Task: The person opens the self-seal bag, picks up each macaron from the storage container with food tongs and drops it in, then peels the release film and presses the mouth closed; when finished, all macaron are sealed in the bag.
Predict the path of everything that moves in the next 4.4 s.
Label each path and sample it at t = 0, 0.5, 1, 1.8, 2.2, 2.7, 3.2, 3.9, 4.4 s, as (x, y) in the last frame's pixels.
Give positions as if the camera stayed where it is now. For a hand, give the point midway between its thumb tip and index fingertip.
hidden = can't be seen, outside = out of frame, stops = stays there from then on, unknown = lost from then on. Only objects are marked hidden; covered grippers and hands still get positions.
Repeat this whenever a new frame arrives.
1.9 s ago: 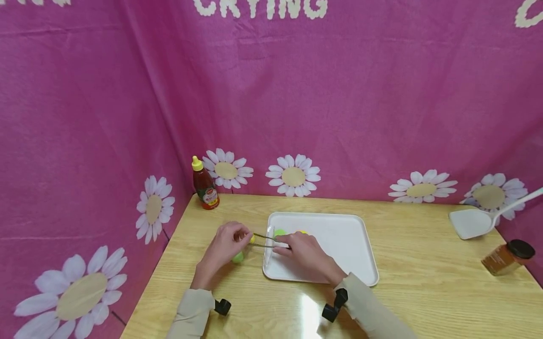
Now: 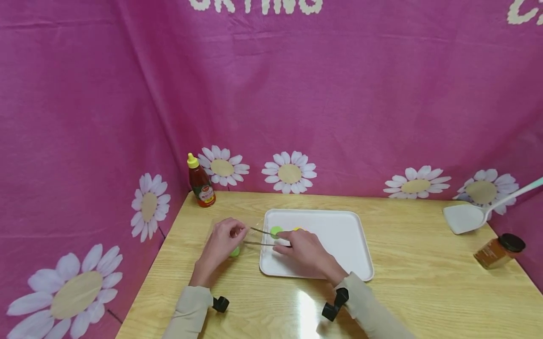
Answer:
metal food tongs: (268, 239) (286, 237) (308, 239) (316, 240) (315, 240) (315, 237) (297, 237) (267, 236) (261, 237)
yellow macaron: (297, 230) (297, 230) (297, 230) (298, 232) (298, 232) (297, 228) (278, 229) (249, 230) hidden
right hand: (278, 242) (296, 238) (317, 238) (322, 244) (322, 246) (320, 243) (304, 238) (277, 240) (267, 240)

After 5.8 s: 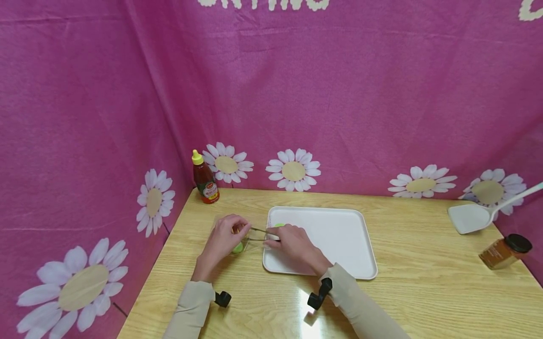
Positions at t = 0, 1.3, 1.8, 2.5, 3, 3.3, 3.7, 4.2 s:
metal food tongs: (263, 235) (293, 234) (300, 236) (302, 237) (303, 236) (307, 234) (305, 234) (286, 239)
green macaron: (279, 225) (279, 225) (279, 225) (282, 229) (283, 229) (287, 226) (283, 225) (264, 234)
right hand: (270, 239) (301, 234) (307, 240) (310, 243) (313, 244) (317, 241) (312, 239) (300, 245)

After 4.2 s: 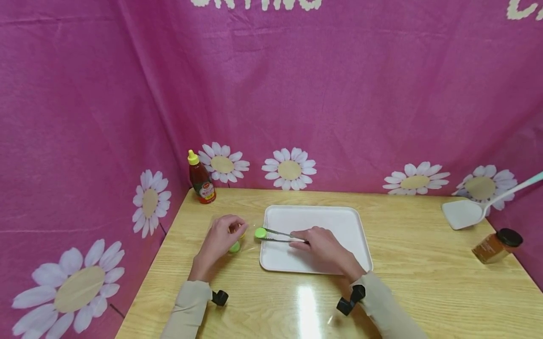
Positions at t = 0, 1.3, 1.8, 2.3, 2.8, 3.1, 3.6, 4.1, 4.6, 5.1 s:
metal food tongs: (283, 237) (267, 244) (280, 242) (322, 239) (374, 233) (389, 237) (390, 238) (392, 246) stops
green macaron: (260, 233) (243, 244) stops
right hand: (296, 243) (279, 247) (292, 245) (330, 244) (377, 239) (390, 245) (391, 244) (364, 226) (292, 237) (259, 243)

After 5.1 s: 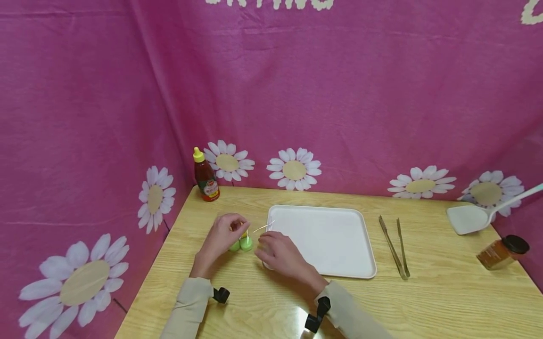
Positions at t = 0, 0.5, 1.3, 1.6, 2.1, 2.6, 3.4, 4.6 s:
clear self-seal plastic bag: (247, 238) (247, 239) (252, 248) (259, 253) (260, 258) (258, 257) (286, 271) (310, 269)
yellow macaron: hidden hidden (251, 245) (253, 250) (253, 255) (252, 255) (277, 282) (316, 288)
green macaron: (246, 244) (246, 243) (254, 258) (256, 262) (257, 265) (257, 267) (293, 280) (321, 267)
left hand: (254, 222) (254, 222) (269, 220) (282, 237) (279, 238) (270, 232) (273, 240) (295, 241)
right hand: (262, 242) (259, 245) (266, 263) (268, 269) (273, 278) (274, 266) (318, 276) (332, 242)

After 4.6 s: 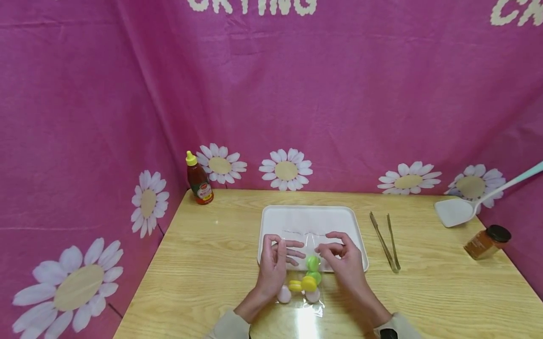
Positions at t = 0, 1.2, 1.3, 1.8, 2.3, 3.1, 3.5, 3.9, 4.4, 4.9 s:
clear self-seal plastic bag: (303, 266) (305, 260) (305, 261) (305, 260) (305, 258) (303, 254) (301, 255) stops
yellow macaron: (309, 283) (311, 277) (310, 280) (309, 279) (310, 277) (307, 272) stops
left hand: (288, 238) (286, 234) (286, 236) (286, 235) (287, 229) (284, 222) stops
right hand: (324, 238) (335, 237) (334, 237) (333, 239) (333, 235) (328, 225) (309, 213) (284, 219) stops

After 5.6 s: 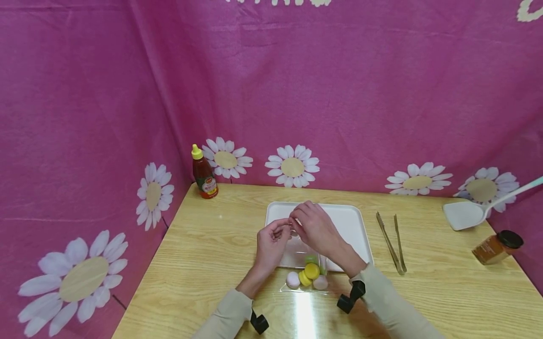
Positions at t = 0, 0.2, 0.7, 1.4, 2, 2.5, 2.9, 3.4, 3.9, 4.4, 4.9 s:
thin release film strip: hidden hidden hidden (298, 217) (318, 213) (336, 211) (351, 210) (362, 208) (372, 206) (346, 206) hidden
right hand: (294, 218) (295, 217) (296, 217) (304, 213) (326, 204) (350, 199) (371, 194) (389, 191) (386, 188) (357, 192) (335, 220)

